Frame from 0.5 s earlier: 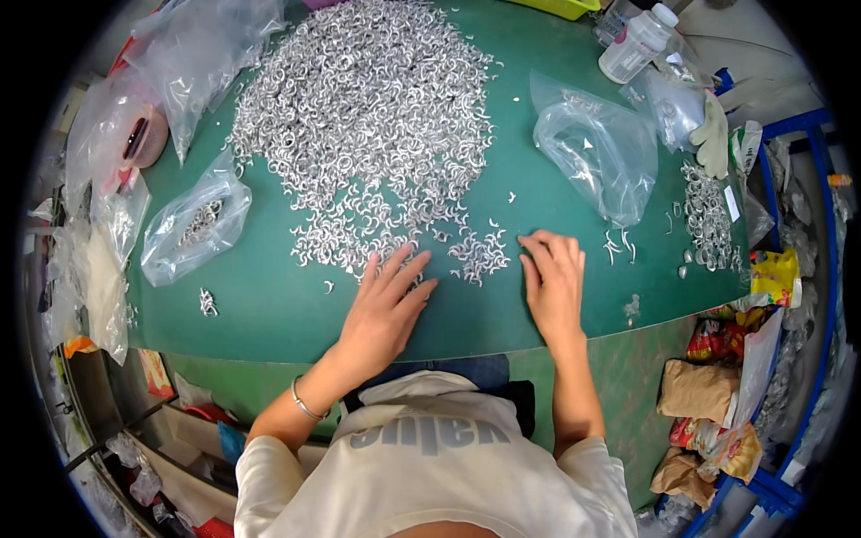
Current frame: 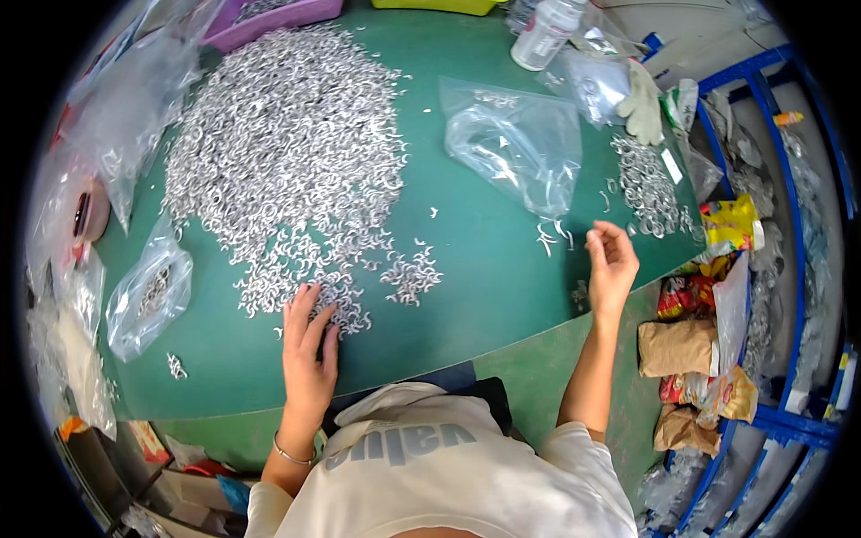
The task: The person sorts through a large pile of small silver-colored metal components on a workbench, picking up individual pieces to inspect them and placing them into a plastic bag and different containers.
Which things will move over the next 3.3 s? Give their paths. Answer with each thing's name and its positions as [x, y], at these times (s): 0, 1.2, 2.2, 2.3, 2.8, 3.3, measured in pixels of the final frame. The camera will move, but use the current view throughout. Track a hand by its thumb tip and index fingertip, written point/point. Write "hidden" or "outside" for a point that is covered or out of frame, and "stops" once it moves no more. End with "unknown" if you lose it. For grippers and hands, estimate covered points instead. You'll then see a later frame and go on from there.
bunch of curved silver metal components: [316, 202] [316, 181] [313, 214] [321, 236] [320, 240] [329, 246]
left hand: [330, 328]/[335, 307] [281, 203]/[283, 177] [320, 245]/[313, 202] [323, 269]/[320, 233] [331, 269]/[323, 229] [331, 293]/[333, 253]
right hand: [586, 235]/[590, 226] [362, 168]/[365, 135] [328, 245]/[313, 186] [339, 266]/[318, 208] [339, 246]/[338, 163] [355, 263]/[351, 186]

